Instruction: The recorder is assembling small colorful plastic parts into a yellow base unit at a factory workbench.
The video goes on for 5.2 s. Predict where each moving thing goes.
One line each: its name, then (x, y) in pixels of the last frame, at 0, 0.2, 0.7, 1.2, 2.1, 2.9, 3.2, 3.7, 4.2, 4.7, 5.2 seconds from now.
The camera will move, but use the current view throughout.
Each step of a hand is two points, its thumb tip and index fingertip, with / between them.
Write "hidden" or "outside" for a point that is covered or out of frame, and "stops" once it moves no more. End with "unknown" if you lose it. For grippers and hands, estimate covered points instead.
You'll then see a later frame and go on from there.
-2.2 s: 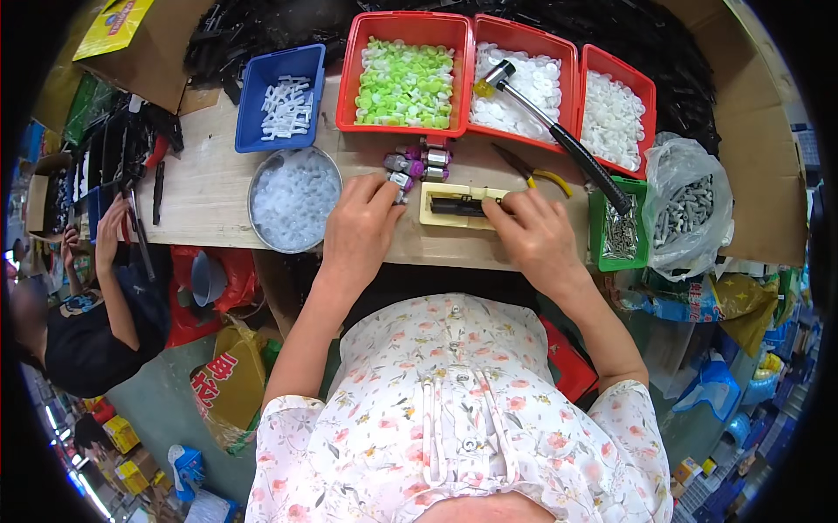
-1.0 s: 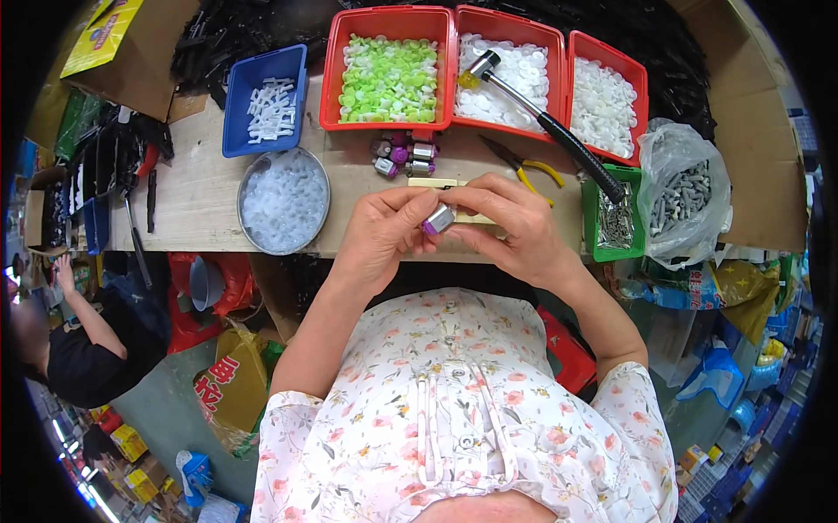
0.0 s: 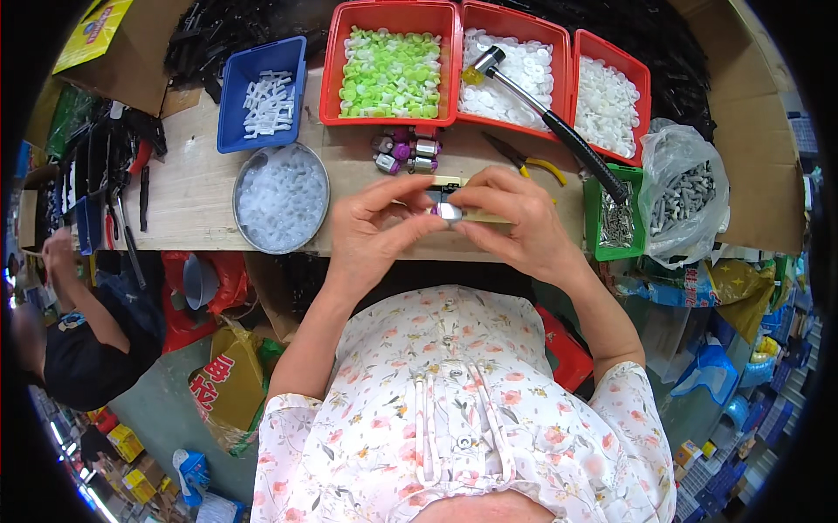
small silver motor with purple cap: (446, 211) (430, 195) stops
green plastic gear: hidden hidden hidden hidden hidden (458, 162) (464, 174) (467, 176) (464, 191) (462, 203) (454, 199)
left hand: (439, 229)/(436, 181) (406, 200)/(396, 171) (422, 224)/(424, 202) (431, 220)/(430, 201) (392, 106)/(399, 99) (447, 166)/(453, 147) (452, 180)/(456, 159) (443, 157)/(449, 171) (442, 204)/(438, 184) (459, 217)/(459, 186) (446, 222)/(446, 197)
right hand: (461, 231)/(453, 203) (450, 207)/(447, 183) (448, 206)/(440, 184) (578, 225)/(580, 217) (633, 209)/(635, 206) (496, 180)/(499, 170) (492, 189)/(497, 178) (480, 192)/(486, 178) (477, 193)/(479, 183) (473, 203)/(474, 190) (466, 199)/(464, 187)

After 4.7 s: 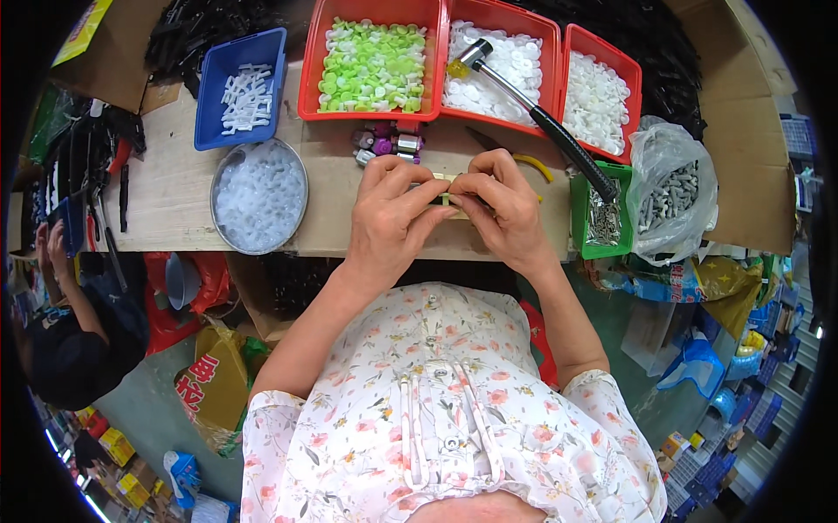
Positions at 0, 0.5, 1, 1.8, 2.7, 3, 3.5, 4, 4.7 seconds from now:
white plastic gear: hidden hidden hidden hidden hidden hidden (498, 142) (493, 148) (488, 162)
thin metal axle pin: hidden hidden hidden hidden (622, 191) (547, 154) (501, 151) (498, 156) (484, 154)
left hand: (442, 214)/(442, 182) (429, 219)/(428, 193) (434, 219)/(434, 199) (487, 92)/(487, 86) (476, 86)/(476, 80) (501, 105)/(499, 97) (481, 151)/(486, 134) (475, 160)/(482, 145) (468, 171)/(474, 157)
right hand: (457, 200)/(458, 186) (450, 195)/(448, 183) (450, 195)/(454, 185) (602, 202)/(608, 200) (624, 196)/(630, 193) (557, 164)/(563, 160) (507, 161)/(514, 155) (504, 166)/(511, 160) (497, 168)/(494, 160)

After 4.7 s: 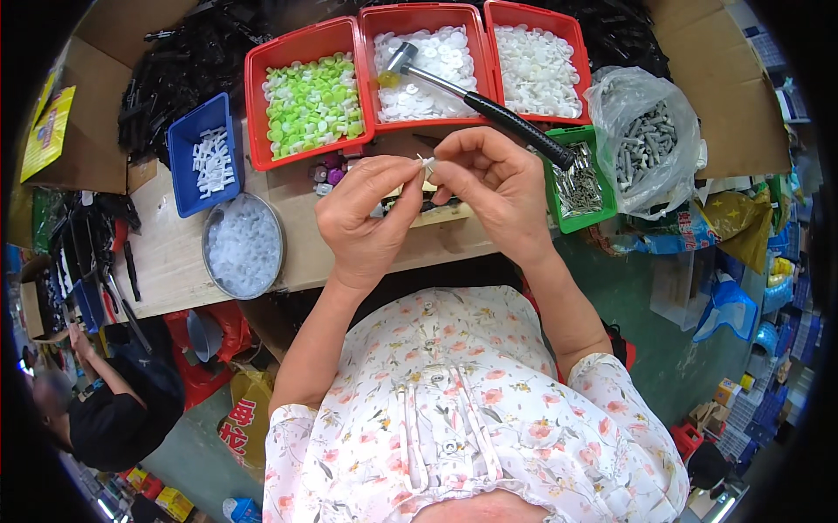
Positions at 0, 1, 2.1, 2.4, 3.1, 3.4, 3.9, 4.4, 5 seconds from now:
white plastic gear: (428, 166) (407, 206) hidden hidden hidden hidden hidden hidden hidden
off-white plastic gear: hidden hidden hidden hidden hidden (563, 102) (569, 145) (454, 164) (491, 196)
left hand: (414, 179)/(413, 165) (402, 235)/(395, 217) (402, 234)/(402, 219) (407, 232)/(407, 216) (418, 218)/(418, 202) (453, 177)/(456, 159) (524, 155)/(525, 138) (446, 166)/(448, 148) (484, 201)/(485, 183)
right hand: (436, 170)/(433, 162) (427, 215)/(418, 205) (427, 218)/(413, 203) (432, 218)/(415, 202) (560, 102)/(565, 98) (567, 101)/(571, 99) (573, 152)/(570, 143) (575, 180)/(580, 177) (519, 197)/(524, 191)

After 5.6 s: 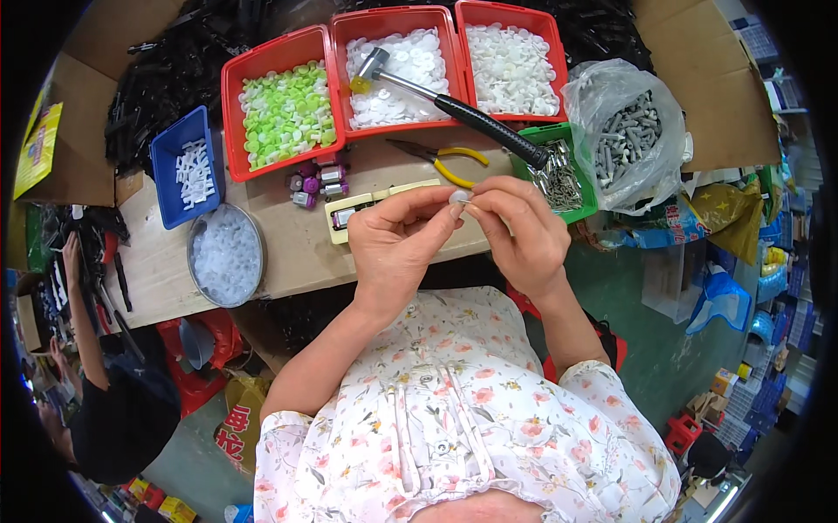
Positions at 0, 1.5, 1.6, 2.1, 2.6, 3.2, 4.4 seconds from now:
off-white plastic gear: (460, 199) (399, 206) (391, 208) (389, 209) (388, 215) (386, 208) hidden
left hand: (456, 211)/(452, 187) (386, 233)/(371, 197) (379, 238)/(369, 212) (391, 246)/(390, 222) (391, 230)/(383, 204) (394, 243)/(392, 221) (385, 239)/(384, 220)
right hand: (470, 206)/(480, 194) (418, 211)/(411, 199) (411, 210)/(404, 198) (408, 212)/(403, 201) (407, 218)/(401, 206) (404, 213)/(400, 203) (405, 234)/(395, 216)

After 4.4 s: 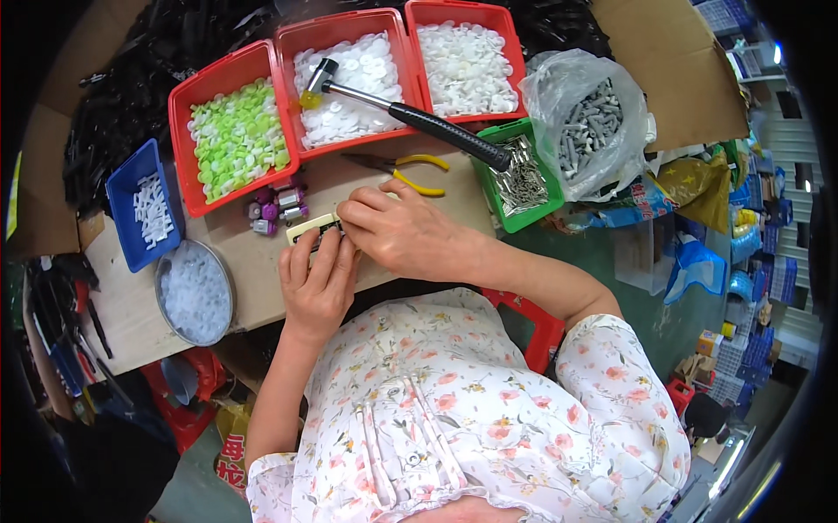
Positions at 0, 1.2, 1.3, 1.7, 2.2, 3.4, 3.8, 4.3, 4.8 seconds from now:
white plastic piston rod: hidden hidden hidden hidden hidden (258, 267) (284, 266) (306, 245) (332, 242)
gray plastic pump cylinder: hidden hidden hidden hidden (551, 110) (300, 246) (320, 251) (326, 238) (361, 233)
left hand: (351, 255)/(348, 236) (168, 202)/(163, 194) (173, 200)/(167, 193) (159, 196)/(154, 194) (165, 271)/(162, 264) (254, 267)/(251, 253) (280, 265)/(277, 251) (301, 248)/(302, 237) (330, 249)/(329, 234)
right hand: (370, 248)/(358, 230) (600, 116)/(607, 109) (602, 114)/(609, 107) (604, 110)/(611, 102) (554, 112)/(559, 97) (319, 256)/(314, 233) (333, 259)/(327, 237) (354, 251)/(340, 225) (387, 248)/(374, 223)

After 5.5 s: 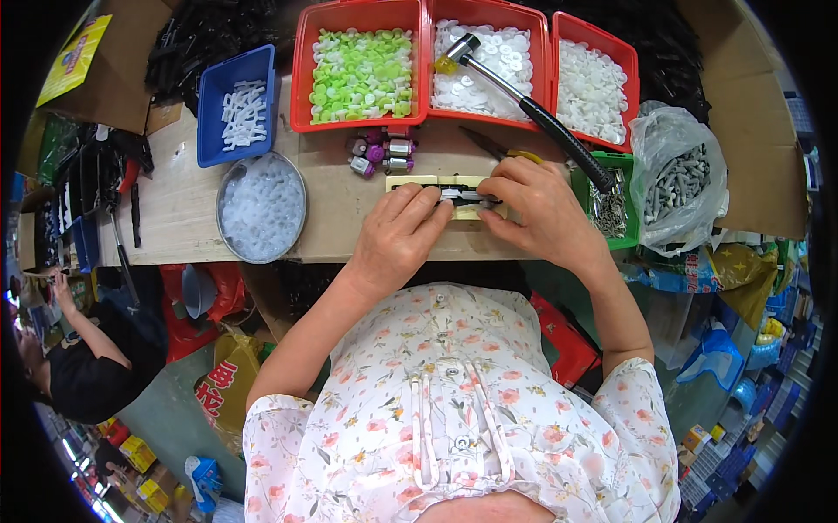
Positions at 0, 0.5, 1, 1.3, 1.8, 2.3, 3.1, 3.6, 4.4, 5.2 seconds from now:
black plastic casing half: hidden hidden hidden hidden hidden (574, 10) (451, 163) (326, 90) (305, 155) (323, 167)
black plastic casing half: hidden hidden hidden hidden hidden hidden hidden hidden outside (448, 192)
left hand: (431, 230)/(444, 205) (447, 210)/(455, 190) (457, 200)/(459, 191) (458, 204)/(459, 189) (440, 201)/(442, 182) (440, 151)/(443, 117) (428, 150)/(431, 144) (338, 109)/(329, 86) (363, 190)/(377, 157) (405, 208)/(412, 167)
right hand: (491, 216)/(488, 193) (492, 214)/(493, 186) (498, 210)/(501, 187) (547, 154)/(547, 128) outside (584, 17)/(592, 11) (468, 198)/(470, 146) outside outside (474, 213)/(471, 166)

